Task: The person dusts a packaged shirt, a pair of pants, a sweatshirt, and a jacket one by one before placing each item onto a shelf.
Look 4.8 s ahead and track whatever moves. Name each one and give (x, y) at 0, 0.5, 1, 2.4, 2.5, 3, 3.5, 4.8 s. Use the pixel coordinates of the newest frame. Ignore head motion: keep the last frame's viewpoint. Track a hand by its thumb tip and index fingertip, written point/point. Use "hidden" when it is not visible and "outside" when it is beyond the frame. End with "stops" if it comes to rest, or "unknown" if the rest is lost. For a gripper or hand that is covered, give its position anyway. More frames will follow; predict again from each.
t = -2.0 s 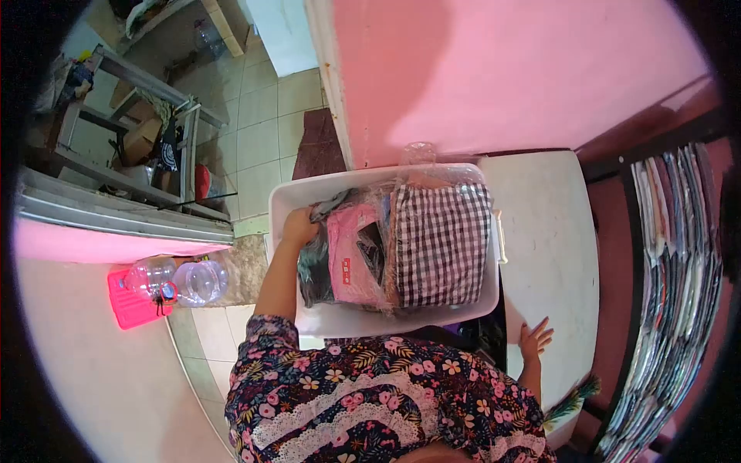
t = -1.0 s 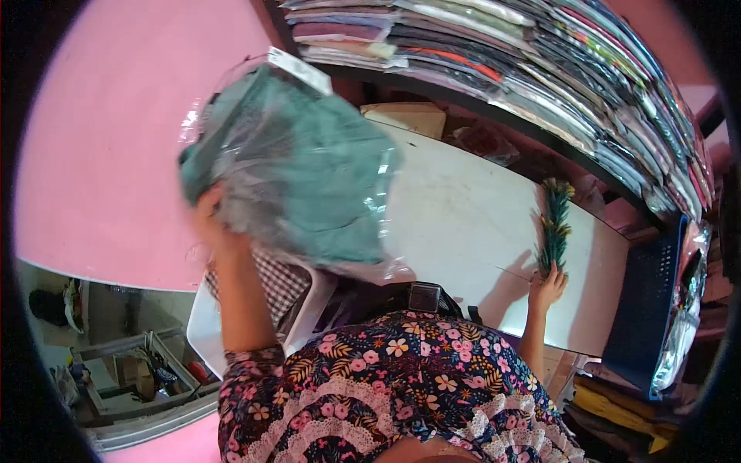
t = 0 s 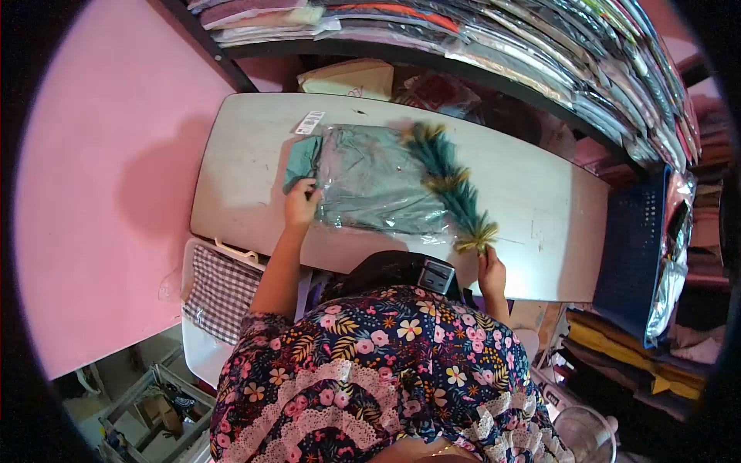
green garment in clear plastic bag: (370, 177) (375, 181) (378, 189) (422, 171) (412, 178) (399, 174) (387, 176) (387, 176)
green and yellow feather duster: (449, 191) (498, 183) (501, 193) (501, 193) (501, 193) (504, 187) (445, 170) (454, 152)
left hand: (320, 190)/(313, 182) (333, 191)/(327, 188) (326, 199)/(322, 189) (342, 161)/(348, 157) (327, 180)/(331, 173) (314, 197)/(305, 179) (362, 228)/(365, 201) (368, 206)/(350, 175)
right hand: (481, 255)/(485, 245) (494, 236)/(499, 233) (457, 251)/(467, 237) (449, 239)/(450, 227) (421, 266)/(422, 253) (494, 244)/(504, 234) (464, 233)/(469, 218) (466, 216)/(471, 204)

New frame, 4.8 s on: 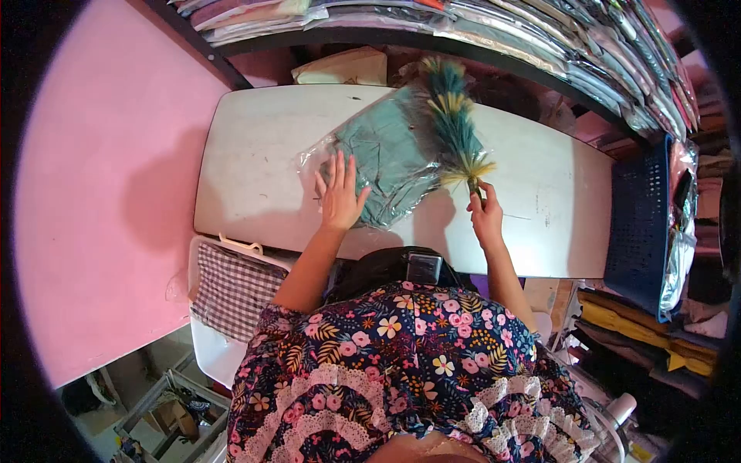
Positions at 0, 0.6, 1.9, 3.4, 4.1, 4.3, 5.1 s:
green and yellow feather duster: (457, 130) (385, 166) (454, 171) (438, 128) (397, 203) (494, 165) (401, 175)
left hand: (369, 189)/(350, 156) (363, 201)/(346, 173) (346, 202)/(338, 175) (361, 198)/(346, 169) (355, 207)/(345, 179) (357, 198)/(343, 171) (353, 206)/(341, 180)
right hand: (472, 195)/(477, 184) (440, 210)/(438, 193) (488, 241)/(491, 223) (464, 184)/(467, 170) (457, 244)/(453, 227) (503, 227)/(509, 216) (459, 223)/(458, 207)

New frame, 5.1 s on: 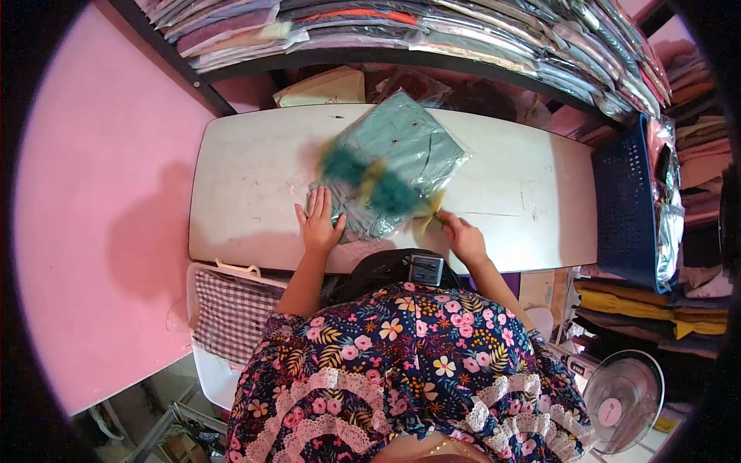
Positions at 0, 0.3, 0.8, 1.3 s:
green and yellow feather duster: (384, 188) (359, 198) (370, 179) (513, 174)
left hand: (340, 223)/(326, 199) (342, 218)/(327, 193) (342, 214)/(327, 190) (325, 187)/(314, 169)
right hand: (446, 228)/(443, 213) (423, 227)/(419, 211) (430, 218)/(427, 202) (518, 212)/(528, 200)

